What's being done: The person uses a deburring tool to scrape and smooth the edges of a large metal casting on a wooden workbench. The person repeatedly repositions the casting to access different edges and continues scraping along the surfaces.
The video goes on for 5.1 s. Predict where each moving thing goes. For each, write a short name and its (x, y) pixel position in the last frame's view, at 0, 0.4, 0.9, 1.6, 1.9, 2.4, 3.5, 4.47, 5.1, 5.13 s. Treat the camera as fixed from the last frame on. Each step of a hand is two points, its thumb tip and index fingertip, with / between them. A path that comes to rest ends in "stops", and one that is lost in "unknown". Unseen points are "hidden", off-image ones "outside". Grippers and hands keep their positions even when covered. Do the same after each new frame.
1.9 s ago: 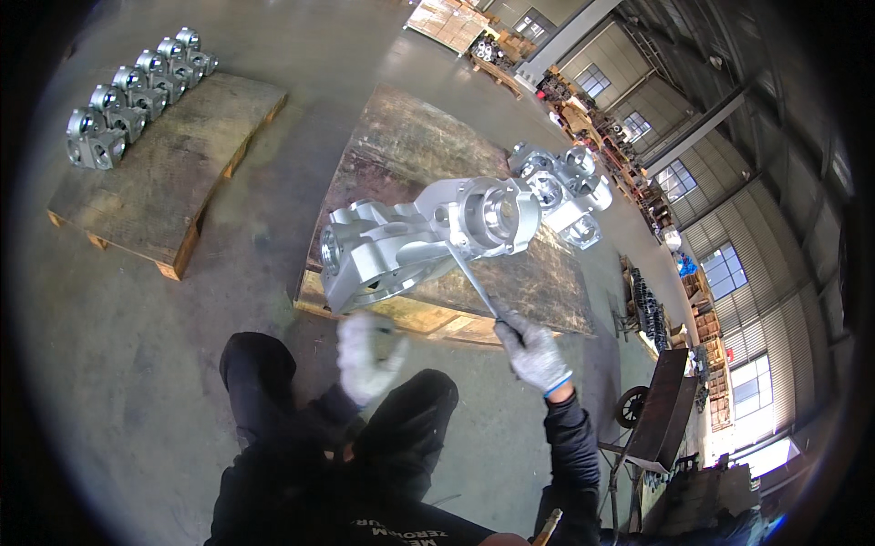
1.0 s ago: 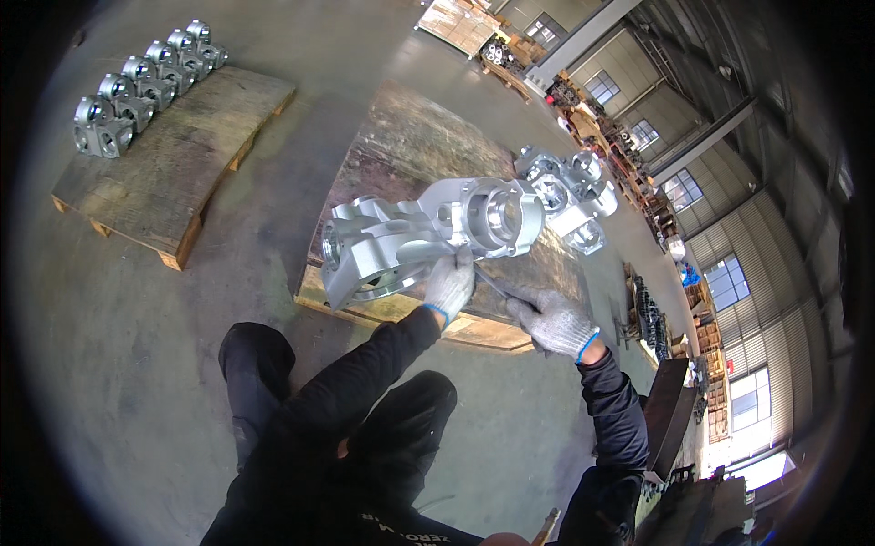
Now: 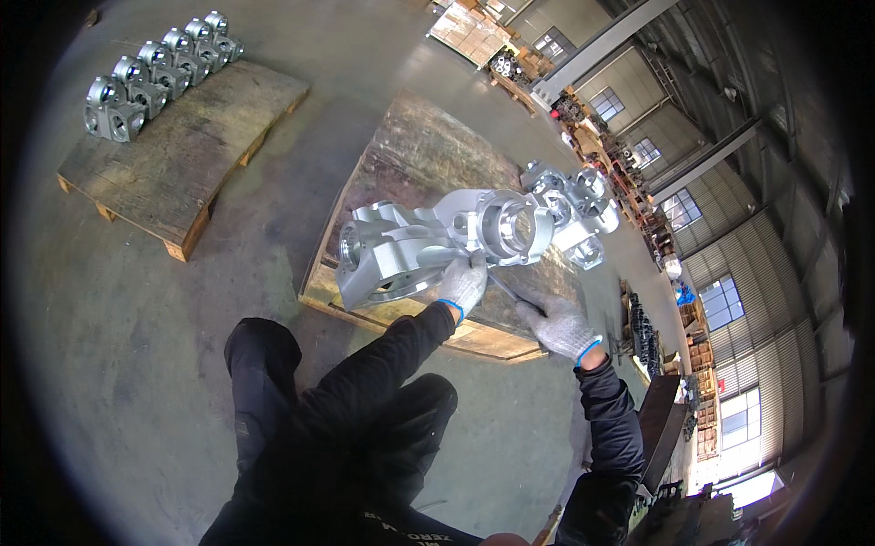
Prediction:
metal hand file with dark handle: (503, 288) (508, 269) (443, 225) (429, 221) (425, 220) (426, 235) (392, 218) (384, 201) (375, 179) (372, 179)
left hand: (483, 248)/(473, 271) (463, 275)/(466, 273) (391, 274)/(415, 251) (389, 273)/(415, 252) (391, 272)/(414, 251) (392, 274)/(413, 255) (379, 282)/(356, 238) (374, 271)/(354, 219) (361, 238)/(344, 197) (362, 239)/(345, 202)
right hand: (521, 305)/(517, 281) (530, 294)/(521, 272) (451, 227)/(452, 226) (439, 225)/(439, 216) (441, 214)/(449, 218) (430, 247)/(431, 233) (404, 218)/(407, 216) (391, 214)/(386, 200) (398, 193)/(387, 172) (398, 191)/(387, 173)

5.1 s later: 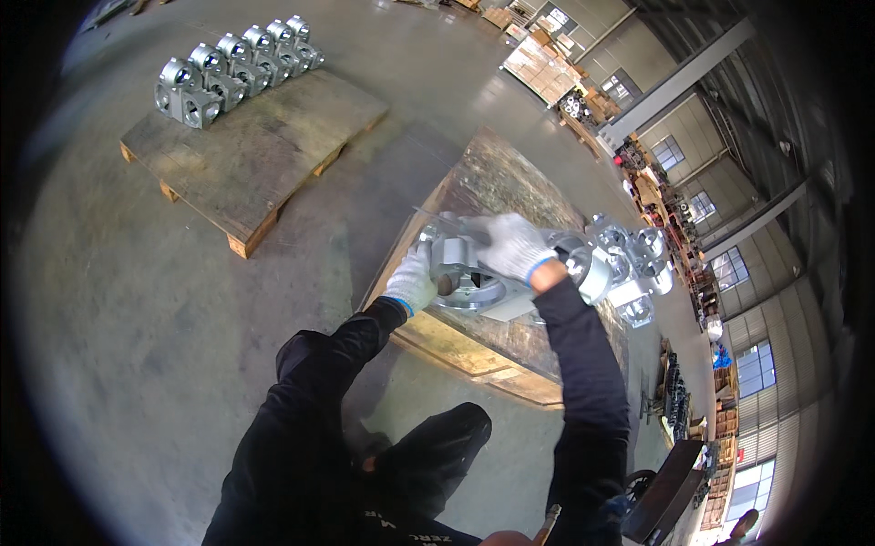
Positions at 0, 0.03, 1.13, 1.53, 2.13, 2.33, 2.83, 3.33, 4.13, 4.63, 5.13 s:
metal hand file with dark handle: (462, 225) (459, 225) (469, 231) (476, 243) (466, 261) (446, 262) (457, 403) (528, 436) (527, 451) stops
lit cigarette: (548, 523) (548, 523) (548, 523) (548, 523) (548, 523) (548, 523) (548, 504) (561, 501) (576, 511) (536, 465) (434, 396)
left hand: (435, 275)/(424, 233) (435, 277)/(424, 238) (437, 278)/(424, 251) (430, 275)/(424, 245) (411, 365)/(407, 347) (413, 384)/(417, 372) (454, 533)/(476, 515) outside/(505, 526) outside/(550, 529) (497, 491)/(525, 474) (410, 429)/(419, 411)
right hand: (483, 243)/(474, 220) (484, 241)/(474, 220) (487, 237)/(484, 225) (491, 260)/(486, 243) (489, 279)/(479, 264) (471, 294)/(461, 278) (464, 424)/(472, 410) (521, 458)/(524, 448) (524, 471)/(523, 461) (526, 466)/(524, 458) (528, 472)/(528, 463)

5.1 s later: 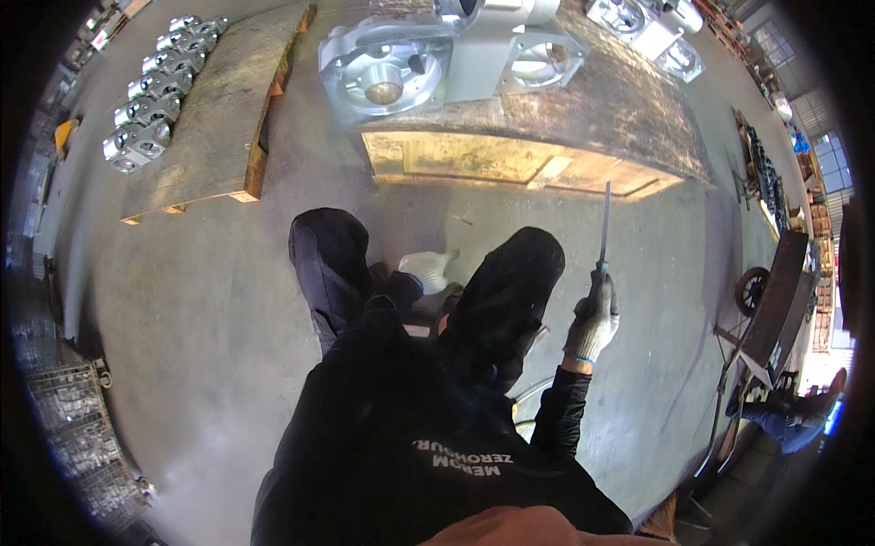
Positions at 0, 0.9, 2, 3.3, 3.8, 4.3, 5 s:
metal hand file with dark handle: (603, 254) (590, 254) (401, 163) (622, 85) (612, 77) (661, 128) hidden
large silver metal casting: (472, 48) (465, 53) (458, 50) (460, 45) (465, 49) (483, 74) (494, 40)
left hand: (451, 268)/(457, 244) (348, 109)/(301, 83) (340, 128)/(337, 128) (324, 74)/(317, 72) (317, 74)/(315, 75) (320, 53)/(336, 52) outside/(366, 17)
right hand: (605, 284)/(604, 271) (586, 285)/(587, 267) (411, 195)/(407, 175) (604, 78)/(593, 83) (593, 71)/(576, 74) (633, 117)/(617, 132) (595, 55)/(603, 66)

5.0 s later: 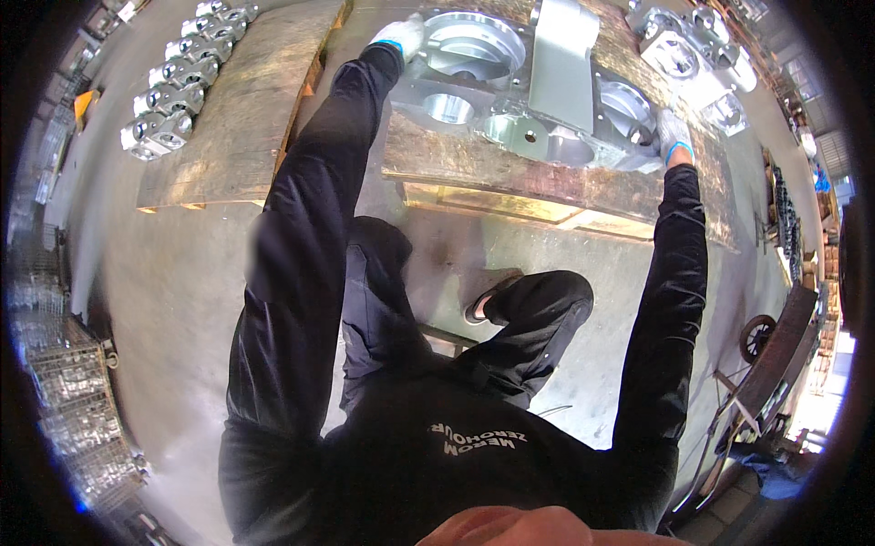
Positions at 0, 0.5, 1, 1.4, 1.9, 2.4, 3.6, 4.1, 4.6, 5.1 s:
metal hand file with dark handle: hidden hidden (675, 107) (669, 111) (675, 124) (684, 126) (694, 169) (666, 254) (636, 289) (630, 303)
large silver metal casting: (550, 82) (540, 84) (531, 80) (529, 75) (539, 78) (549, 85) (550, 104) (515, 125) (495, 147) (501, 159)
left hand: (416, 14)/(414, 36) (401, 20)/(400, 39) (383, 34)/(382, 36) (378, 25)/(383, 40) (378, 30)/(385, 51) (398, 51)/(394, 62) (358, 67)/(376, 73) (340, 65)/(342, 58) (339, 100)/(328, 91) (423, 160)/(431, 144)
right hand: (648, 107)/(653, 118) (649, 110)/(647, 116) (650, 109)/(644, 119) (644, 110)/(641, 121) (655, 125)/(649, 134) (658, 131)/(652, 145) (670, 165)/(659, 169) (635, 235)/(643, 229) (601, 266)/(625, 256) (600, 275)/(621, 264)

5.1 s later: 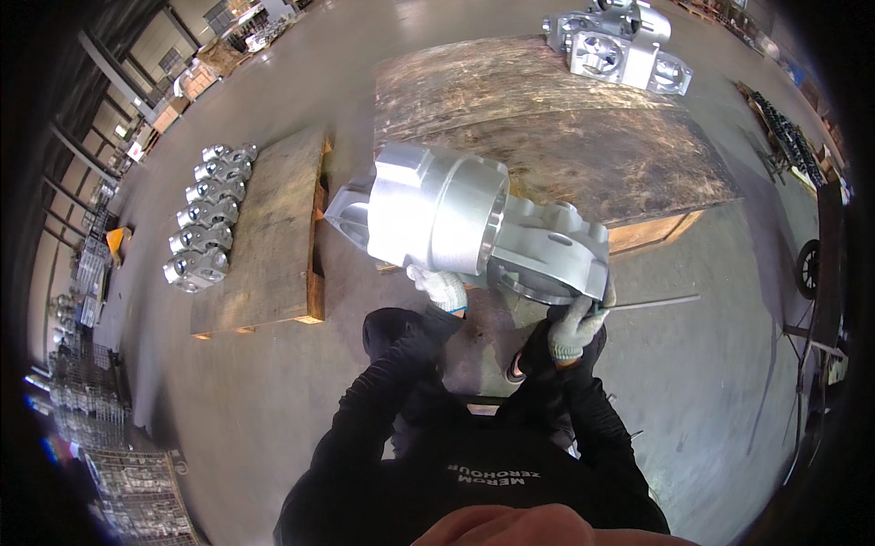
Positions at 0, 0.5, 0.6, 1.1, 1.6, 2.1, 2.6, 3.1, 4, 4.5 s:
metal hand file with dark handle: (626, 307) (518, 295) (526, 255) (540, 76) (560, 77) (600, 44) (598, 46) (645, 108) (405, 197) (573, 236)
large silver metal casting: (465, 229) (462, 161) (458, 138) (435, 67) (463, 51) stops
large silver metal casting: (634, 59) (634, 59) (634, 59) (634, 59) (634, 59) (642, 58) (640, 59) (633, 65) (512, 147) (494, 153)
left hand: (413, 251)/(418, 236) (430, 147)/(439, 143) (429, 132)/(435, 129) (430, 193)/(417, 165) (422, 202)/(414, 168) (418, 211)/(408, 176) (426, 210)/(414, 175) (435, 197)/(421, 167) (361, 177)/(362, 166) (424, 108)/(415, 74)
right hand: (584, 294)/(605, 276) (469, 263)/(531, 256) (475, 225)/(534, 223) (515, 82)/(555, 71) (546, 68)/(554, 70) (576, 50)/(586, 54) (587, 57)/(599, 64) (629, 98)/(634, 107) (409, 212)/(428, 195) (540, 250)/(559, 246)

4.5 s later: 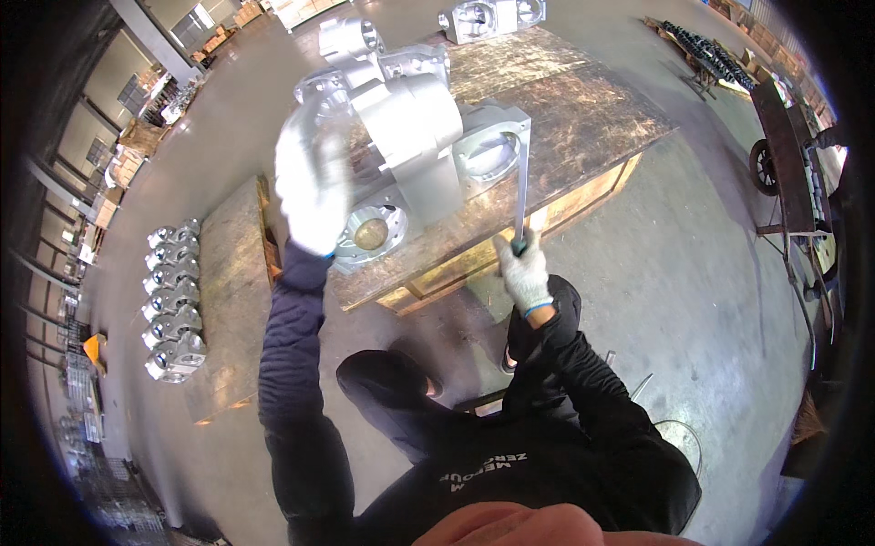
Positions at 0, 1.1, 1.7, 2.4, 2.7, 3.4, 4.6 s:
metal hand file with dark handle: (521, 218) (492, 195) (473, 213) (487, 188) (493, 164) (510, 155) (530, 171)
large silver metal casting: (417, 167) (417, 184) (411, 185) (423, 190) (423, 184) (427, 183) (429, 179)
left hand: (337, 144)/(321, 112) (387, 87)/(371, 79) (391, 84)/(378, 76) (385, 90)/(369, 80) (373, 90)/(360, 82) (377, 88)/(360, 78) (365, 91)/(356, 84)
right hand: (492, 243)/(510, 232) (494, 231)/(498, 208) (473, 237)/(473, 188) (489, 213)/(489, 171) (496, 209)/(502, 165) (511, 197)/(516, 152) (531, 194)/(527, 165)

